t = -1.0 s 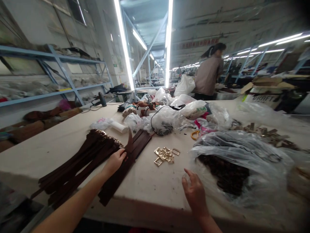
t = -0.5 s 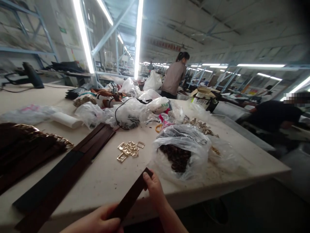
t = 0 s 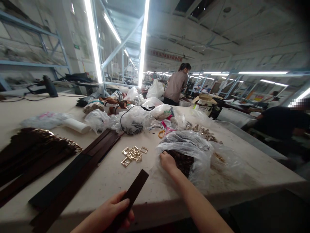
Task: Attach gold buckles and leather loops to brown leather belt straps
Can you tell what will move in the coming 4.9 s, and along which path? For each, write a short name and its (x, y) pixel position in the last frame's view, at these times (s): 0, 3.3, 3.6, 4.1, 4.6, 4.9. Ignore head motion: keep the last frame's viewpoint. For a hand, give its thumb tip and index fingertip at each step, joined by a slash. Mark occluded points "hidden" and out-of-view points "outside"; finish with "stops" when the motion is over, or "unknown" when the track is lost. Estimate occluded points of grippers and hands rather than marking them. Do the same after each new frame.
brown leather belt strap: (119, 217) (118, 203) (95, 230) (83, 230) outside outside
gold buckle: hidden hidden hidden (137, 161) (138, 174) (134, 175)
small brown leather loop: hidden (136, 181) (124, 194) hidden hidden hidden
left hand: (132, 198)/(133, 198) (127, 195)/(131, 187) (123, 192)/(126, 195) (108, 190)/(110, 195) (113, 194)/(114, 202) (113, 196)/(114, 204)
right hand: (161, 157)/(160, 157) (138, 177)/(134, 179) (126, 190)/(124, 192) (136, 168)/(137, 169) (137, 176)/(143, 174) (135, 177)/(136, 172)

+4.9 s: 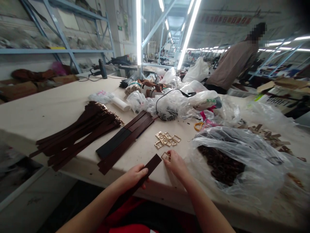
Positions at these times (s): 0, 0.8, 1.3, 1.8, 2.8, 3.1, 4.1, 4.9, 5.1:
brown leather belt strap: (130, 190) (134, 190) (136, 192) (137, 192) (136, 196) (137, 196) (136, 200) (138, 202) (138, 203)
gold buckle: (165, 157) (164, 165) (165, 166) (159, 174) (158, 174) (157, 175) (157, 178) (157, 181) (156, 182)
left hand: (150, 169)/(149, 174) (156, 173)/(155, 178) (156, 175)/(157, 179) (160, 172)/(160, 178) (159, 176)/(159, 183) (158, 175)/(159, 182) (158, 178)/(158, 185) (160, 181)/(158, 188) (160, 182)/(158, 188)
right hand: (166, 159)/(167, 155) (166, 161)/(160, 159) (167, 160)/(167, 158) (162, 166)/(162, 167) (165, 167)/(162, 171) (164, 170)/(161, 171) (164, 173)/(162, 173) (162, 179)/(160, 175) (163, 178)/(159, 176)

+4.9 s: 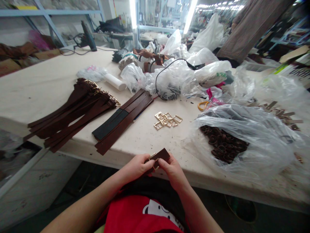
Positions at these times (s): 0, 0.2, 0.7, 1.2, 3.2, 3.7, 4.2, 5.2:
brown leather belt strap: (135, 181) (135, 181) (134, 177) (142, 174) hidden hidden (158, 154) (142, 172)
gold buckle: (154, 161) (154, 162) (153, 160) (158, 158) hidden hidden hidden (168, 153)
small brown leather loop: hidden hidden hidden hidden (218, 132) (203, 133) (197, 140) (175, 150)
right hand: (159, 159)/(158, 155) (161, 158)/(157, 156) (160, 159)/(159, 159) (162, 153)/(161, 153) (216, 132)/(215, 131) (202, 134)/(201, 133) (199, 139)/(193, 141) (174, 151)/(171, 148)

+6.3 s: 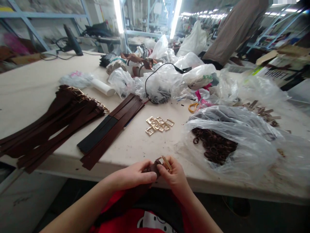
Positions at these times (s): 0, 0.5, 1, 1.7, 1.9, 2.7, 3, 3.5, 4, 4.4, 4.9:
brown leather belt strap: (129, 197) (129, 195) (131, 198) (133, 202) (132, 201) (139, 155) (139, 154) (138, 156) (141, 154) (135, 159) (135, 159)
gold buckle: (166, 162) (163, 162) (170, 166) (170, 173) (171, 173) (176, 153) hidden hidden hidden hidden (181, 154)
small brown leather loop: (159, 164) (158, 166) (160, 172) (161, 179) (160, 179) (170, 153) (169, 153) (167, 154) (174, 153) stops
brown leather belt strap: hidden hidden hidden hidden hidden hidden hidden hidden hidden (112, 124) (135, 162)
left hand: (157, 175)/(157, 175) (159, 175)/(163, 165) (159, 173)/(158, 174) (161, 177)/(158, 176) (158, 177)/(156, 184) (148, 150)/(144, 149) (147, 150)/(143, 149) (144, 150)/(139, 148) (132, 135)/(129, 132) (116, 121)/(119, 118) (126, 164)/(131, 158)
right hand: (158, 165)/(165, 170) (155, 169)/(151, 161) (160, 167)/(158, 165) (161, 172)/(159, 170) (160, 172)/(159, 171) (172, 151)/(171, 145) (167, 157)/(167, 146) (165, 157)/(166, 146) (169, 158)/(174, 145) (171, 158)/(177, 146) unknown

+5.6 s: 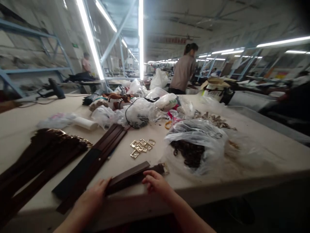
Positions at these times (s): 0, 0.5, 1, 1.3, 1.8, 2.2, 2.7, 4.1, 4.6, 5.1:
brown leather belt strap: (107, 187) (127, 207) (120, 216) (119, 218) (116, 225) (122, 210) (122, 216) (120, 229) (118, 229) (116, 224)
small brown leather loop: hidden hidden (175, 154) (173, 158) (176, 157) (152, 165) (148, 171) (143, 182) (149, 178) (155, 175)
left hand: (98, 188)/(111, 177) (130, 211)/(134, 197) (136, 190)/(137, 190) (136, 190)/(137, 190) (134, 196)/(139, 187) (138, 184)/(142, 183) (139, 183)/(143, 186) (141, 185)/(143, 195) (140, 191)/(143, 200) (118, 211)/(123, 218)
right hand: (145, 175)/(144, 174) (149, 174)/(145, 178) (178, 155)/(175, 155) (174, 159)/(177, 161) (172, 159)/(175, 159) (154, 166)/(155, 168) (151, 173)/(148, 167) (146, 178)/(143, 176) unknown

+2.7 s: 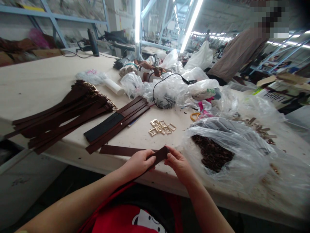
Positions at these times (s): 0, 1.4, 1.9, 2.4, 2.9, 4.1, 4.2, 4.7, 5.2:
brown leather belt strap: (134, 177) (132, 185) (131, 185) (128, 180) (129, 174) (124, 167) (125, 169) (128, 175) (131, 173)
small brown leather loop: (166, 151) (159, 158) (165, 158) (171, 157) (151, 158) hidden hidden hidden hidden
gold buckle: hidden hidden hidden hidden hidden (150, 154) (151, 156) (158, 153) (163, 153)
left hand: (155, 158)/(157, 161) (157, 161)/(155, 169) (155, 166)/(155, 173) (133, 172)/(135, 178) (154, 157)/(153, 159) (150, 152)/(148, 155) (151, 154)/(148, 156) (153, 158)/(153, 161) (148, 164)/(149, 166)
right hand: (168, 154)/(165, 147) (163, 156)/(159, 153) unknown

